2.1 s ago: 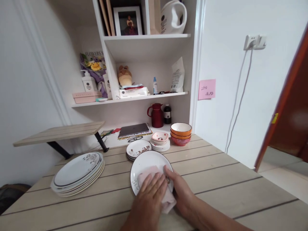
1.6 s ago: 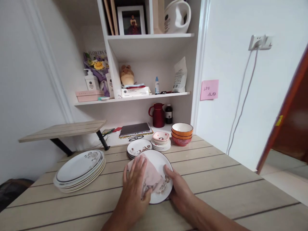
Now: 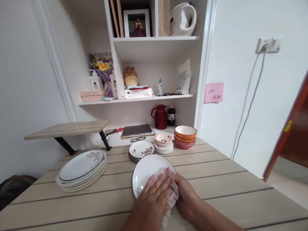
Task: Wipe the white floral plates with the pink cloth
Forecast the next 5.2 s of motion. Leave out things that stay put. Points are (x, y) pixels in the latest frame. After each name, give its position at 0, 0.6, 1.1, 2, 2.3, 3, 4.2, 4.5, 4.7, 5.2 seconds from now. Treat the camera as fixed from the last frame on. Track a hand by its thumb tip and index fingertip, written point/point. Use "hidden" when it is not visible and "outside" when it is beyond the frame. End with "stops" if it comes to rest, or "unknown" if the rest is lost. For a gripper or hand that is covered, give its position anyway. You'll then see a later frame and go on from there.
white floral plate: (154, 181) (158, 185) (156, 187) (154, 182) (151, 186) (161, 173) (157, 201) (149, 176) (154, 176) (159, 174)
pink cloth: (166, 189) (148, 175) (151, 179) (149, 180) (150, 180) (152, 175) (145, 198) (143, 182) (148, 183) (154, 183)
left hand: (168, 205)/(176, 189) (150, 185)/(153, 171) (156, 189)/(159, 173) (152, 186)/(155, 171) (157, 191)/(156, 169) (157, 196)/(160, 175) (146, 183)/(147, 175) (141, 174)/(138, 170) (144, 176)/(140, 170) (139, 174)/(130, 160)
right hand: (166, 169)/(162, 172) (168, 167)/(161, 168) (166, 169)/(159, 170) (168, 167)/(160, 168) (164, 170)/(157, 167) (174, 161)/(166, 164) (167, 168)/(154, 171) (164, 173)/(153, 166) (162, 172)/(151, 172) (169, 169)/(161, 169)

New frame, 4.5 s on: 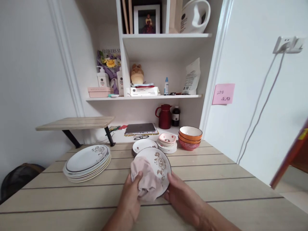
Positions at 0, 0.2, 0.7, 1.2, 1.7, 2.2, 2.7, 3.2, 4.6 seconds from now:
white floral plate: (152, 173) (157, 174) (162, 173) (160, 176) (155, 189) (160, 178) (161, 177) (155, 187) (158, 185)
pink cloth: (146, 178) (151, 181) (157, 181) (155, 178) (158, 179) (156, 181) (152, 179) (163, 191) (153, 174)
left hand: (144, 171)/(141, 167) (147, 173)/(143, 167) (143, 170)/(134, 157) (155, 188)/(158, 174) (154, 183)/(163, 173) (155, 187)/(159, 178) (152, 181)/(152, 169) (159, 188)/(164, 172) (154, 179)/(155, 166)
right hand: (168, 171)/(157, 164) (166, 171)/(155, 169) (173, 168)/(164, 167) (172, 167)/(162, 169) (168, 170)/(155, 171) (174, 166)/(160, 168) (172, 167)/(161, 167) (168, 170)/(156, 172) (169, 169)/(157, 170)

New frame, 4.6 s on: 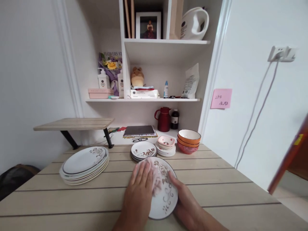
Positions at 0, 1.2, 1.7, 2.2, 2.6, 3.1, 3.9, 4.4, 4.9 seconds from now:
white floral plate: (156, 188) (155, 192) (158, 184) (158, 185) (161, 180) (152, 196) (157, 187) (159, 181) (154, 195)
pink cloth: (152, 177) (160, 193) (160, 191) (152, 185) (153, 175) (155, 182) (164, 192) (151, 182) (152, 178)
left hand: (153, 182)/(154, 169) (157, 190)/(163, 175) (158, 192)/(163, 177) (149, 184)/(152, 169) (154, 185)/(150, 172) (158, 192)/(166, 176) (159, 194)/(167, 184) (151, 184)/(150, 173) (149, 183)/(153, 169)
right hand: (168, 172)/(156, 173) (169, 172)/(156, 174) (171, 169)/(158, 171) (170, 169)/(158, 170) (173, 168)/(162, 168) (166, 174)/(153, 175) (172, 169)/(157, 172) (171, 169)/(157, 170) (166, 174)/(153, 176)

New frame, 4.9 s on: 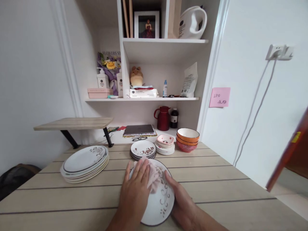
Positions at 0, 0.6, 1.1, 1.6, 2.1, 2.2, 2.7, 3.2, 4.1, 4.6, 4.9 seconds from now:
white floral plate: (153, 192) (152, 194) (155, 185) (158, 184) (155, 185) (154, 185) (153, 188) (151, 185) (148, 182) (154, 186) (154, 191)
pink cloth: (151, 176) (154, 180) (155, 187) (152, 183) (151, 187) (150, 186) (148, 188) (155, 173) (154, 182) (143, 194) (150, 174)
left hand: (147, 181)/(152, 167) (156, 185)/(157, 169) (158, 191)/(158, 173) (130, 163)/(126, 154) (144, 173)/(156, 173) (143, 172)/(155, 172) (143, 172)/(158, 173) (140, 171)/(151, 170) (139, 171)/(148, 169) (143, 173)/(154, 174) (145, 174)/(154, 174)
right hand: (165, 172)/(151, 174) (164, 173)/(151, 175) (169, 169)/(155, 171) (171, 168)/(156, 169) (167, 167)/(163, 165) (167, 168)/(170, 158) (155, 198)/(145, 180) (167, 173)/(158, 168) (161, 184)/(156, 181) (145, 206)/(140, 186) (155, 176)/(155, 176)

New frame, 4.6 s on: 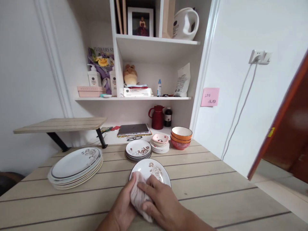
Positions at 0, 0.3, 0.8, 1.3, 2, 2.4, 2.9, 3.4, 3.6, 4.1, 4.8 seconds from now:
white floral plate: (151, 186) (151, 190) (149, 187) (148, 185) (152, 189) (156, 192) (155, 194) (154, 194) (149, 186) (147, 186) (149, 183)
pink cloth: (140, 194) (147, 174) (145, 184) (162, 194) (156, 175) (144, 178) (144, 210) (153, 172) (156, 180) (146, 180) (147, 177)
left hand: (140, 174)/(150, 174) (141, 174)/(150, 174) (138, 174)/(150, 173) (136, 173)/(146, 172) (139, 174)/(151, 172) (134, 175)/(151, 171) (135, 173)/(158, 180) (140, 174)/(148, 172) (138, 173)/(146, 170) (141, 176)/(142, 170) (139, 171)/(138, 166)
right hand: (143, 207)/(137, 186) (152, 176)/(151, 175) (151, 195)/(141, 189) (166, 191)/(157, 185) (159, 171)/(154, 163) (146, 188)/(138, 172) (153, 221)/(142, 225) (156, 175)/(150, 164) (162, 183)/(156, 173) (170, 164)/(166, 151) (161, 170)/(148, 173)

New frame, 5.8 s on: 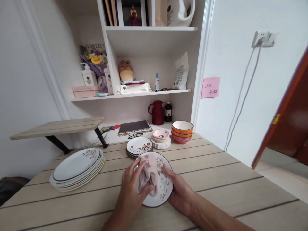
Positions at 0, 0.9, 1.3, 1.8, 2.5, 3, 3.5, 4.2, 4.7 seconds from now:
white floral plate: (153, 180) (152, 183) (156, 174) (153, 178) (151, 181) (151, 184) (151, 182) (153, 178) (151, 183)
pink cloth: (148, 174) (140, 178) (145, 170) (146, 170) (135, 173) (145, 174) (139, 174) (151, 169) (158, 175)
left hand: (149, 183)/(146, 163) (128, 172)/(131, 161) (128, 172)/(128, 159) (144, 176)/(143, 164) (122, 162)/(123, 159) (133, 165)/(132, 161) (126, 167)/(124, 167) (158, 194)/(157, 175) (152, 184)/(158, 172)

